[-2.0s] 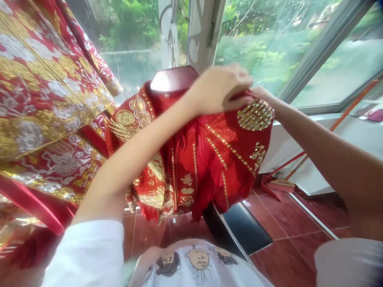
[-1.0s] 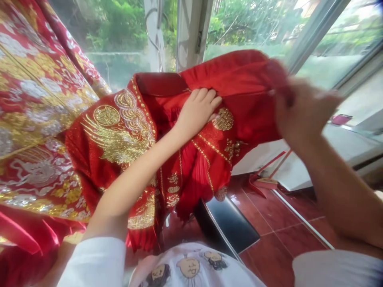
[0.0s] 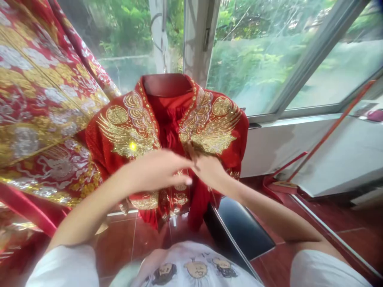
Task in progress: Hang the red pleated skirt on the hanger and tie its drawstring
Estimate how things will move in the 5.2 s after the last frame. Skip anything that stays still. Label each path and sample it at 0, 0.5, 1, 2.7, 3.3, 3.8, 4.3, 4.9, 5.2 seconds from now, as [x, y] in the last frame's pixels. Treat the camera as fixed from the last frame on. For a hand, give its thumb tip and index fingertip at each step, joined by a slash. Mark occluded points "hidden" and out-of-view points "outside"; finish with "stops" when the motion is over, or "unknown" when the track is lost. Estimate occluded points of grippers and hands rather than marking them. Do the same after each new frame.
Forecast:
red jacket with gold embroidery: [174, 140] [170, 148] [171, 145] [165, 143] [166, 139] [162, 140] [164, 140] [169, 143] [169, 145]
left hand: [186, 174]/[190, 167] [143, 84]/[144, 101] [129, 106]/[123, 100] [222, 178]/[218, 179] unknown
right hand: [193, 157]/[183, 152] [192, 82]/[202, 93] [219, 107]/[212, 107] [234, 186]/[258, 175] [202, 190]/[196, 187] [246, 132]/[253, 119] [221, 110]/[228, 86] [192, 70]/[209, 85] [212, 102]/[211, 103]

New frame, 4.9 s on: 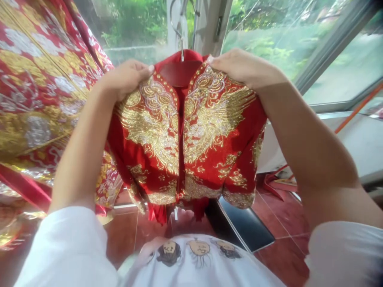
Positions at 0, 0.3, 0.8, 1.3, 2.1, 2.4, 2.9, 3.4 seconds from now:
red jacket with gold embroidery: [183, 136] [183, 137] [186, 141] [190, 139] [185, 134] [178, 136] [189, 138] [180, 137]
right hand: [210, 59]/[227, 75] [228, 94]/[225, 95] [236, 78]/[240, 97] [237, 79]/[250, 90] [211, 164]/[216, 154] [220, 176]/[224, 165] [195, 172]/[202, 173] [196, 168]/[195, 175]

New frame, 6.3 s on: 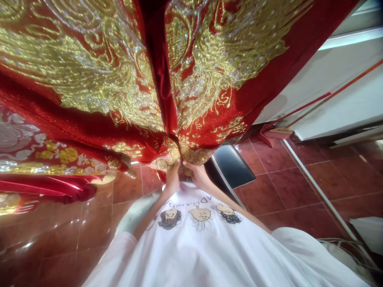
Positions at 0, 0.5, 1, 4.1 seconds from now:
right hand: [183, 163]/[185, 156] [182, 161]/[183, 156] [184, 169]/[186, 174] outside

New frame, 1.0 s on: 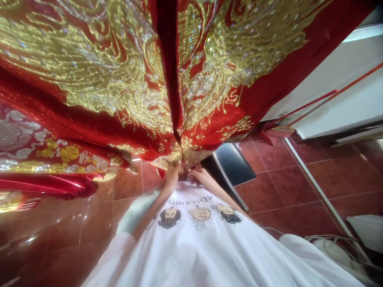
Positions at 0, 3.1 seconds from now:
right hand: [186, 167]/[189, 173] outside

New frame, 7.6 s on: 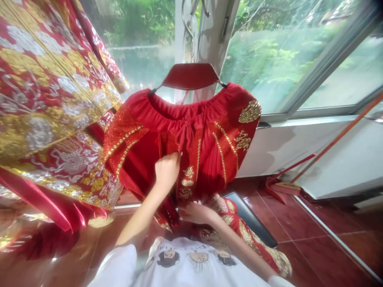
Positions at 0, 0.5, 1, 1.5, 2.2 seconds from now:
red pleated skirt: [180, 147] [184, 154] [190, 155] [190, 155] [194, 155]
left hand: [177, 156]/[176, 160] [178, 199]/[178, 207] [189, 159]/[190, 143] [186, 178]/[185, 171] [175, 152]/[177, 156]
right hand: [181, 217]/[178, 212] [199, 128]/[189, 115] [204, 148]/[192, 135] [199, 207]/[185, 202] [182, 158]/[180, 162]

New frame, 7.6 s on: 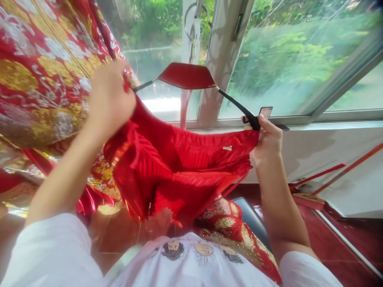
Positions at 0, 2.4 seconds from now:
red pleated skirt: [177, 167] [179, 156]
left hand: [132, 96]/[129, 74] [150, 86]/[147, 85]
right hand: [257, 116]/[245, 122] [248, 110]/[247, 94]

